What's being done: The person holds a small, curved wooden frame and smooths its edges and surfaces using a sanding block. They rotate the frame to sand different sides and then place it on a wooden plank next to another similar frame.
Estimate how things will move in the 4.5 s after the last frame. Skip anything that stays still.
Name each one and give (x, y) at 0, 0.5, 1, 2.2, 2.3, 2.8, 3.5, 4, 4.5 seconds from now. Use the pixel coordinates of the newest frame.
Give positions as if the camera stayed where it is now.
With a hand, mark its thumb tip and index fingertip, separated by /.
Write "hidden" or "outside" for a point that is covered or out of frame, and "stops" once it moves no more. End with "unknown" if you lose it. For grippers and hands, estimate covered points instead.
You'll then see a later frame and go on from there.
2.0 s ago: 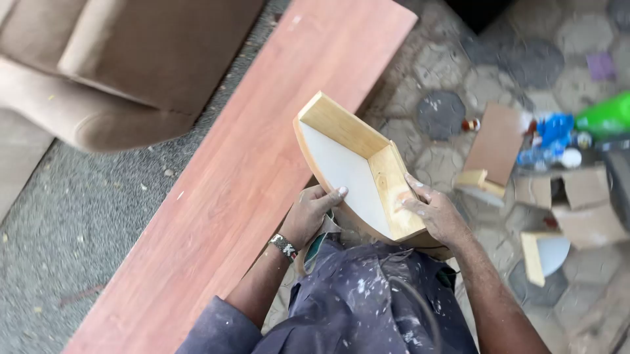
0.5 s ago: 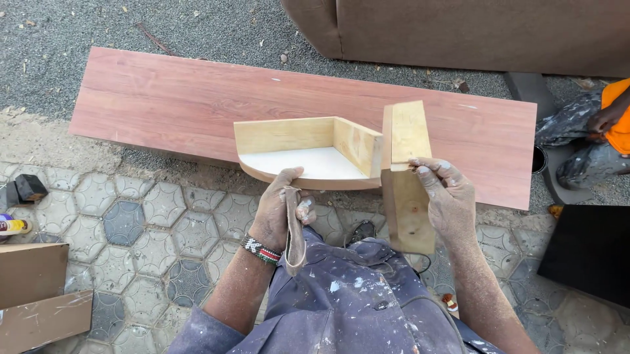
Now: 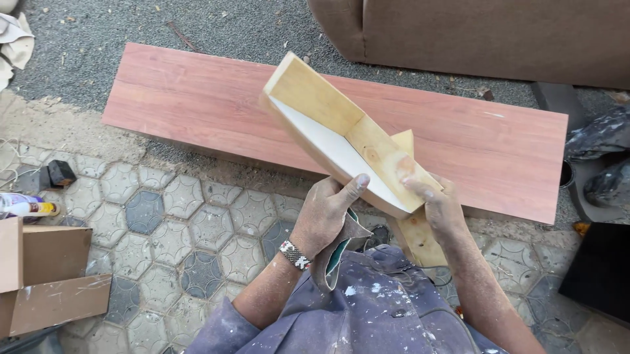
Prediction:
quarter-round wooden corner shelf with white panel: (340, 146) (352, 150) (356, 143) (368, 132) (371, 125) (348, 112) (341, 108) stops
quarter-round wooden corner shelf with white panel: (413, 216) (415, 210) (428, 170) (428, 207) (429, 199) (424, 147) (411, 125) (407, 105) (409, 106)
folded piece of sandpaper: (340, 248) (311, 211) (330, 238) (328, 219) (330, 213) (339, 170) (354, 165) (385, 170) (397, 171)
left hand: (365, 181)/(363, 178) (301, 137)/(317, 153) (345, 169)/(345, 166) (350, 180)/(351, 176) (349, 171)/(348, 170) (347, 143)/(344, 147) (374, 136)/(378, 143) (401, 116)/(367, 111) (398, 133)/(365, 106)
right hand: (402, 183)/(405, 178) (417, 193)/(421, 189) (410, 189)/(419, 184) (433, 161)/(421, 170) (421, 157)/(414, 169) (410, 167)/(417, 158) (396, 156)/(409, 139) (427, 165)/(419, 140) (420, 170)/(408, 161)

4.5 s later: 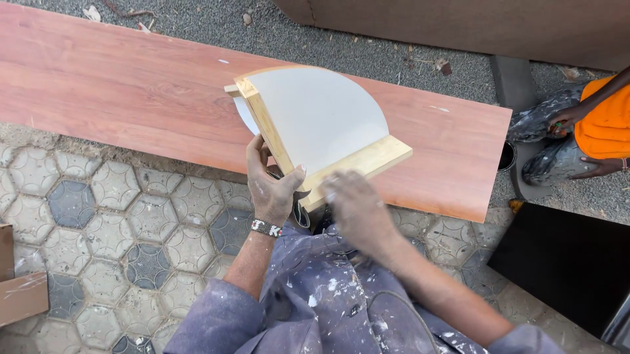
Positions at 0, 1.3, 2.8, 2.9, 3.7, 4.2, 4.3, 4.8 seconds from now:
quarter-round wooden corner shelf with white panel: (317, 130) (334, 146) (340, 145) (340, 143) (339, 147) (330, 155) (328, 155) (334, 154)
folded piece of sandpaper: (300, 211) (305, 220) (312, 224) (312, 223) (322, 221) (313, 218) (310, 220) (302, 223)
left hand: (300, 168)/(264, 131) (303, 165)/(308, 185) (311, 176)/(303, 169) (310, 176)/(302, 171) (312, 173)/(306, 178) (303, 172)/(296, 173) (300, 171)/(294, 176) (308, 186)/(305, 189)
right hand: (330, 203)/(319, 191) (339, 183)/(348, 150) (394, 157)/(404, 149) (398, 152)/(420, 144) (385, 150)/(400, 124) (344, 144)/(346, 106) (347, 149)/(368, 102) (376, 140)/(408, 118)

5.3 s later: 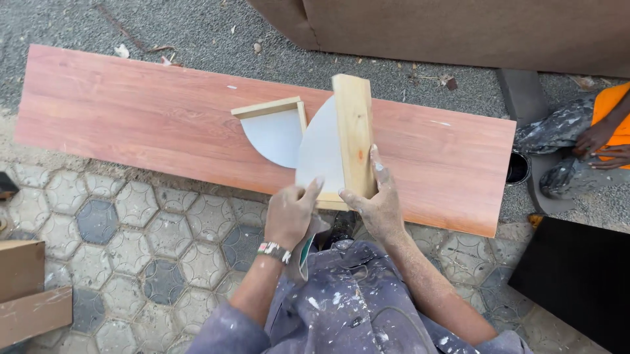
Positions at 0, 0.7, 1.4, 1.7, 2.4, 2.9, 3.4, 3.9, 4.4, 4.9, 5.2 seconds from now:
quarter-round wooden corner shelf with white panel: (335, 146) (327, 168) (324, 184) (314, 167) (309, 140) (321, 131) (317, 144) (323, 156) (321, 158) (312, 153) (315, 147)
folded piece of sandpaper: (306, 248) (309, 249) (308, 227) (315, 241) (323, 279) (325, 275) (307, 242) (296, 241) (271, 237) (288, 232) (285, 230)
left hand: (324, 183)/(308, 215) (321, 176)/(331, 186) (300, 164)/(308, 160) (328, 172)/(323, 152) (361, 212)/(361, 190) (371, 219)/(358, 186) (321, 185)/(315, 185) (305, 191)/(304, 178) (276, 190)/(275, 175) (288, 182)/(286, 175) (282, 180)/(281, 173)
right hand: (342, 191)/(375, 145) (328, 238)/(320, 171) (333, 222)/(359, 162) (327, 228)/(354, 170) (368, 178)/(360, 163) (367, 164)/(372, 145) (340, 175)/(339, 145) (359, 186)/(355, 139) (397, 144)/(418, 97) (354, 185)/(358, 130) (334, 199)/(320, 173)

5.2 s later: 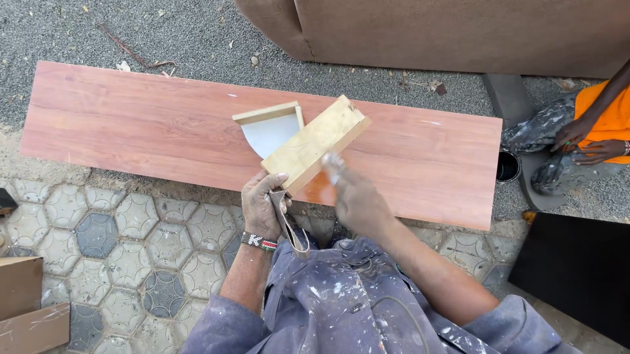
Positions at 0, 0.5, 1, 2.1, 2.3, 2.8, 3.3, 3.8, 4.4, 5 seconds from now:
quarter-round wooden corner shelf with white panel: (315, 145) (320, 142) (327, 148) (343, 147) (341, 145) (323, 122) (356, 140) (318, 126) (288, 141) (268, 152)
folded piece of sandpaper: (289, 224) (300, 224) (324, 221) (277, 252) (280, 250) (300, 243) (301, 258) (289, 249) (302, 229) (306, 209)
left hand: (286, 177)/(284, 171) (296, 173)/(293, 167) (322, 168)/(313, 173) (314, 200)/(307, 190) (307, 185)/(310, 190) (316, 180)/(312, 177) (329, 205)/(325, 180) (304, 184)/(305, 174) (290, 171)/(307, 181) (281, 171)/(291, 186)
right hand: (335, 192)/(321, 168) (337, 182)/(335, 140) (320, 193)/(352, 148) (384, 147)/(383, 144) (382, 144)/(382, 141) (326, 179)/(337, 166) (314, 153)/(316, 128) (326, 224)/(309, 195) (322, 220)/(314, 194) (332, 222)/(323, 211)

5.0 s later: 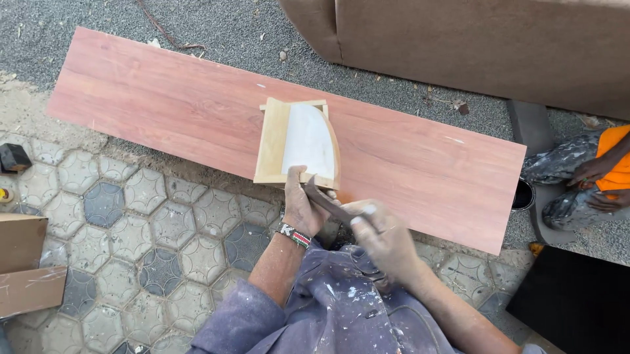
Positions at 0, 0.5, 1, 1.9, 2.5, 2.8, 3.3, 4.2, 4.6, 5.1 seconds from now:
quarter-round wooden corner shelf with white panel: (299, 144) (303, 145) (308, 151) (311, 200) (315, 206) (308, 200) (291, 186) (242, 173) (225, 172) (231, 176)
folded piece of sandpaper: (330, 205) (394, 180) (336, 166) (348, 186) (377, 162) (375, 165) (363, 209) (249, 180) (230, 172) (235, 174)
left hand: (309, 164)/(316, 180) (317, 169)/(335, 180) (334, 173)/(352, 182) (365, 195)/(363, 185) (372, 202)/(365, 182) (365, 201)/(357, 182) (333, 224)/(331, 214) (269, 218)/(247, 201) (249, 207)/(227, 196) (257, 219)/(233, 205)
right hand: (355, 221)/(346, 208) (402, 185)/(419, 164) (342, 198)/(333, 179) (363, 225)/(349, 198) (388, 197)/(379, 169) (386, 183)/(376, 161) (356, 226)/(345, 197) (257, 195)/(247, 173) (231, 197)/(226, 167) (236, 197)/(223, 175)

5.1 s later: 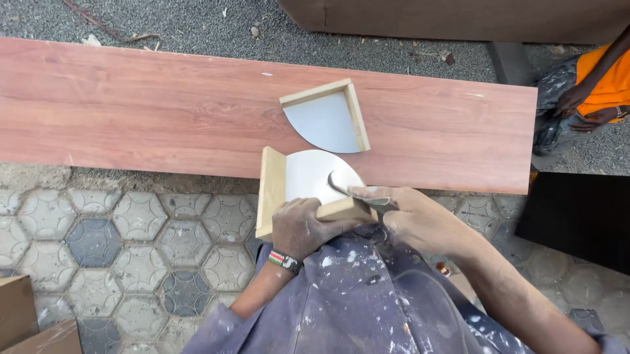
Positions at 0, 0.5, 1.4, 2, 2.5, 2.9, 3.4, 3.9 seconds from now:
quarter-round wooden corner shelf with white panel: (309, 189) (339, 186) (361, 178) (381, 167) (398, 168) (386, 185) (396, 188) (395, 200)
folded piece of sandpaper: (354, 193) (397, 189) (425, 141) (440, 134) (447, 148) (421, 163) (443, 167) (442, 161)
left hand: (355, 228)/(318, 218) (386, 219)/(345, 213) (413, 176)/(374, 184) (414, 159)/(379, 177) (413, 154)/(389, 169) (374, 145)/(370, 176) (394, 149)/(385, 174) (400, 165)/(393, 177)
right hand: (371, 218)/(333, 196) (412, 200)/(371, 174) (438, 174)/(420, 136) (455, 158)/(443, 120) (432, 164)/(427, 128) (419, 184)/(412, 156) (434, 186)/(432, 146) (439, 172)/(430, 154)

